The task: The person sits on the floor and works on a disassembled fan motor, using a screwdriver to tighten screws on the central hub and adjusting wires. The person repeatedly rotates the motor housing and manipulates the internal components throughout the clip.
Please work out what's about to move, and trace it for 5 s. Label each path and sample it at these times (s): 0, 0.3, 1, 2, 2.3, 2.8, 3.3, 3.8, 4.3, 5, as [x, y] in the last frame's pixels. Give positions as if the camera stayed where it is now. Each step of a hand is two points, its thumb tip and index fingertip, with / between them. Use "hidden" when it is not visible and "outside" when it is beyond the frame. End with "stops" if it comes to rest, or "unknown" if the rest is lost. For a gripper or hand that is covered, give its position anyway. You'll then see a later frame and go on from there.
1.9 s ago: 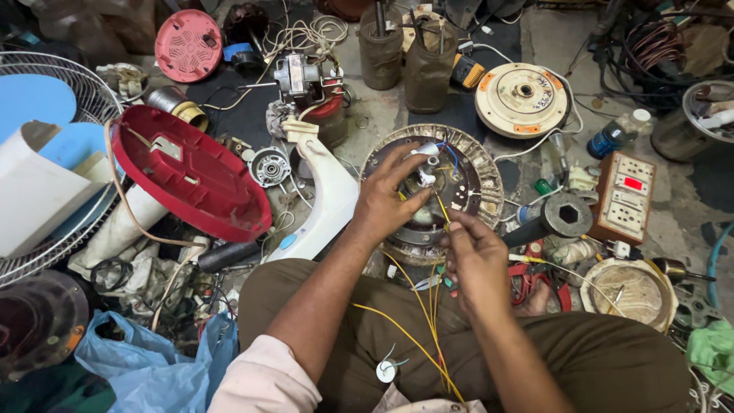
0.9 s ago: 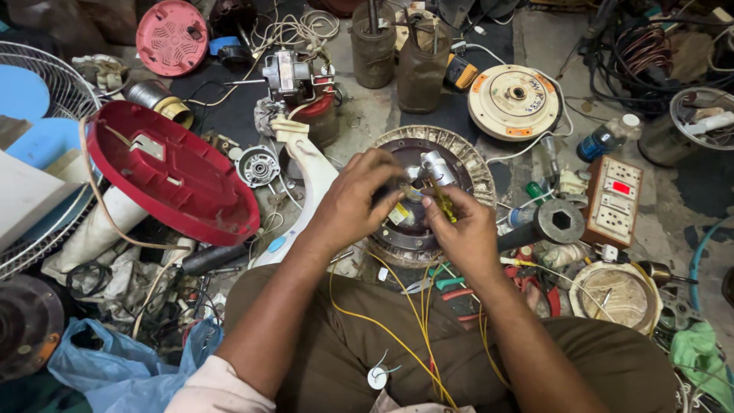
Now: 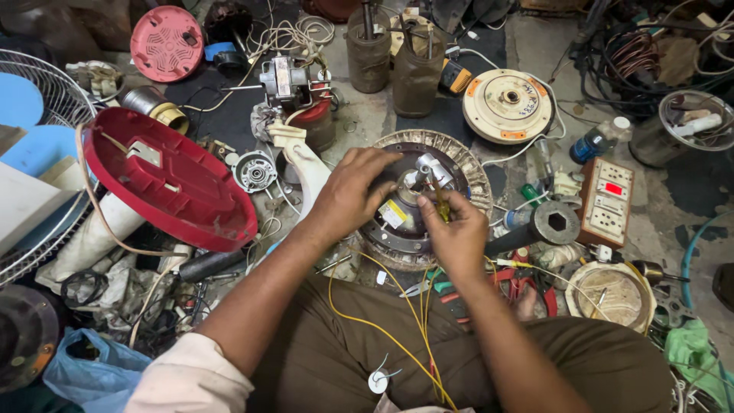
yellow-handled screwdriver: [439, 202] [439, 201] [434, 206] [445, 194] [446, 200] [447, 233] [433, 223] [427, 218] [433, 217] [435, 223]
left hand: [396, 189]/[401, 159] [401, 191]/[411, 168] [402, 188]/[412, 169] [427, 174]/[437, 154] [452, 177]/[454, 178] [446, 151]/[438, 165] [443, 150]/[437, 167] [441, 146]/[435, 164] stops
right hand: [422, 201]/[424, 198] [424, 198]/[428, 197] [420, 195]/[425, 198] [428, 193]/[449, 175] [423, 194]/[469, 165] [448, 242]/[451, 227] [434, 235]/[438, 219] [422, 232]/[428, 218] [439, 224]/[436, 219] [427, 232]/[435, 217]

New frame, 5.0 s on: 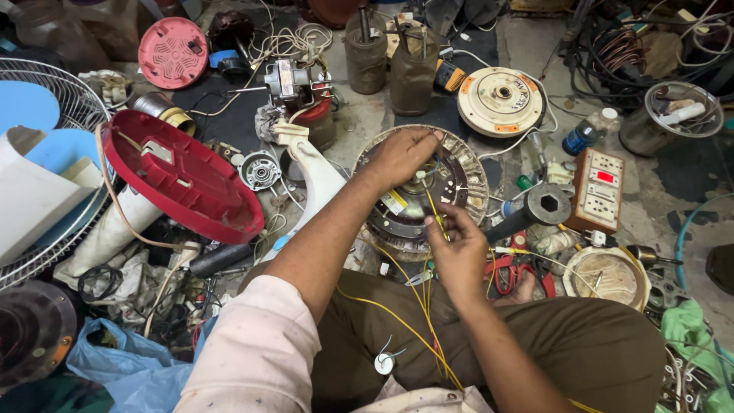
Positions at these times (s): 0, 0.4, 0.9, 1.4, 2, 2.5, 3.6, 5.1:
dark round ceiling fan motor: [416, 188] [416, 189] [415, 189] [409, 194] [395, 186] stops
yellow-handled screwdriver: [435, 211] [440, 213] [476, 220] [452, 191] [424, 182] [423, 177] [421, 173] [408, 167]
left hand: [438, 135]/[431, 153] [438, 136]/[434, 153] [444, 155]/[435, 151] [399, 137]/[402, 146] [389, 120]/[399, 127] [390, 119]/[398, 126] [397, 121]/[406, 128] [398, 123]/[407, 129]
right hand: [428, 219]/[435, 205] [434, 215]/[441, 202] [463, 221]/[469, 216] [463, 209]/[463, 186] [418, 183]/[422, 167] [418, 178]/[423, 162] [415, 173]/[421, 164] [411, 175]/[407, 158]

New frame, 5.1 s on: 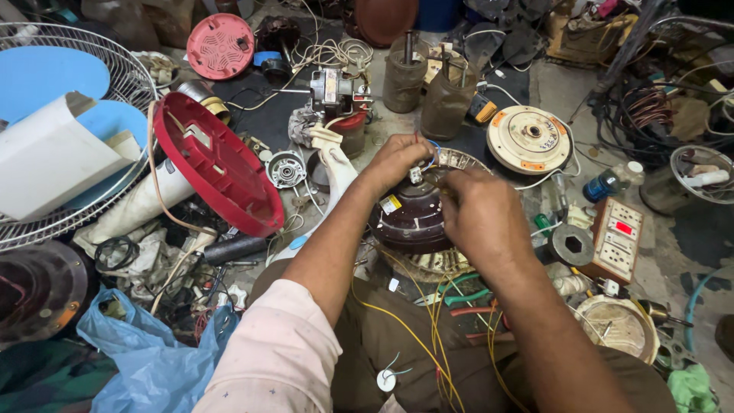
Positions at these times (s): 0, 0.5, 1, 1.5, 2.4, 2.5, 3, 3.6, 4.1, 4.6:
dark round ceiling fan motor: [423, 208] [424, 208] [424, 208] [425, 208] [430, 229] stops
yellow-handled screwdriver: [442, 189] hidden hidden hidden [490, 248] [477, 241] [463, 238] [452, 240] stops
left hand: [433, 146]/[440, 154] [435, 147]/[441, 154] [435, 147]/[439, 155] [435, 148]/[441, 155] [467, 202]/[469, 176] [461, 207]/[454, 166] [432, 200]/[430, 191] [413, 241]/[413, 220] [426, 247]/[426, 234] [422, 252]/[416, 247]
right hand: [444, 198]/[442, 181] [442, 195]/[447, 184] [440, 191]/[448, 184] [436, 196]/[448, 181] [477, 246]/[485, 231] [464, 242]/[468, 221] [448, 236]/[453, 218] [439, 239]/[443, 228] [444, 241]/[445, 231] [441, 244]/[443, 235]

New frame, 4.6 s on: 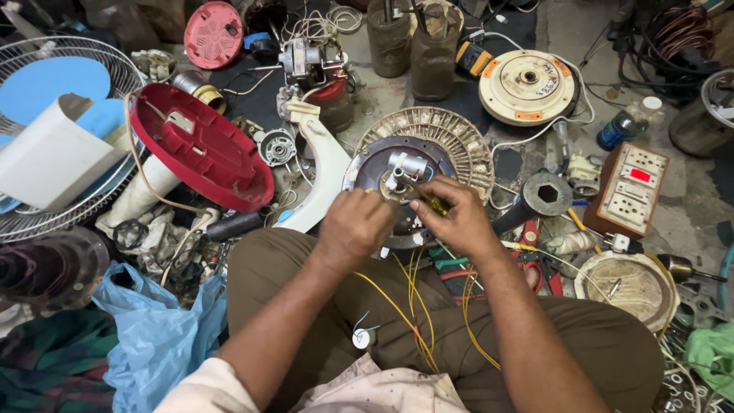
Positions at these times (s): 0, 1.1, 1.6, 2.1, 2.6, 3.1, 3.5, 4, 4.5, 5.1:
left hand: [393, 214]/[385, 208] [393, 176]/[402, 159] [393, 175]/[401, 157] [394, 174]/[399, 157] [397, 175]/[400, 156] [398, 175]/[400, 156] [395, 179]/[388, 156] [406, 209]/[403, 209] [385, 201]/[377, 171] [386, 199]/[397, 147]

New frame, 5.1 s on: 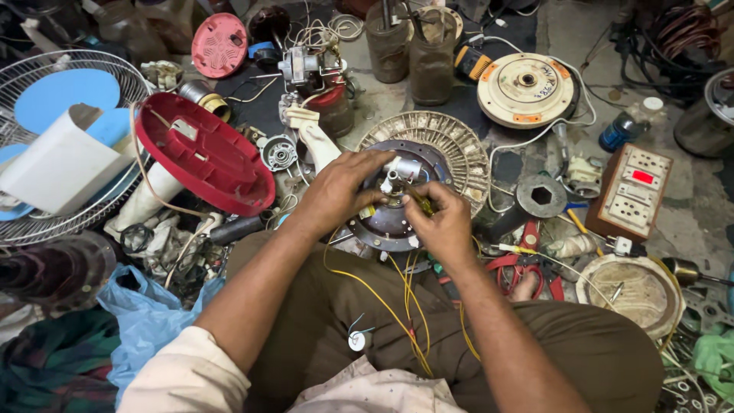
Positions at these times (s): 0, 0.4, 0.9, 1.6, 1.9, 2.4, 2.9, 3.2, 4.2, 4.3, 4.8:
yellow-handled screwdriver: [422, 203] [420, 202] [417, 200] [419, 197] [422, 196] [421, 181] [419, 188] [420, 189] [425, 187] [433, 184] [451, 179]
left hand: [380, 202]/[390, 151] [383, 201]/[391, 151] [385, 201]/[388, 152] [389, 200]/[387, 152] [391, 200]/[381, 157] [392, 206]/[399, 161] [390, 207]/[396, 171] [389, 204]/[398, 167] [387, 206]/[413, 162] [389, 206]/[422, 160] [394, 209]/[404, 176]
right hand: [407, 198]/[413, 195] [406, 199]/[413, 195] [404, 199]/[410, 195] [407, 193]/[410, 185] [409, 194]/[412, 182] [405, 189]/[412, 177] [401, 195]/[404, 186] [403, 195]/[406, 190] [403, 191]/[422, 169] [402, 193]/[429, 161] [441, 193]/[448, 174]

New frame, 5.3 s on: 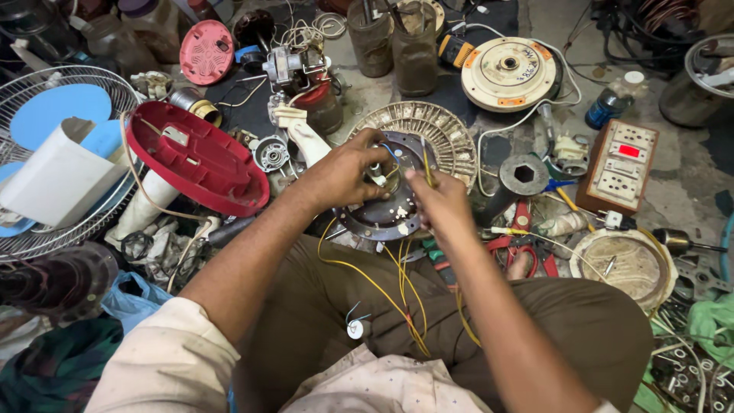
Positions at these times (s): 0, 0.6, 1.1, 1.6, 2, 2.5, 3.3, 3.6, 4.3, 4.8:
yellow-handled screwdriver: [428, 169] [417, 167] [420, 217] [405, 206] [410, 213] [410, 212] [413, 215] [414, 214] [412, 213] [406, 204]
left hand: [385, 198]/[391, 163] [395, 169]/[390, 159] [391, 172]/[390, 162] stops
right hand: [409, 176]/[412, 187] [399, 177]/[399, 177] [416, 224]/[419, 206] [407, 217]/[409, 201] [404, 218]/[409, 201] [402, 215]/[408, 200] [403, 216]/[409, 199] [405, 217]/[411, 200] [405, 217]/[410, 199] [407, 211]/[410, 199]

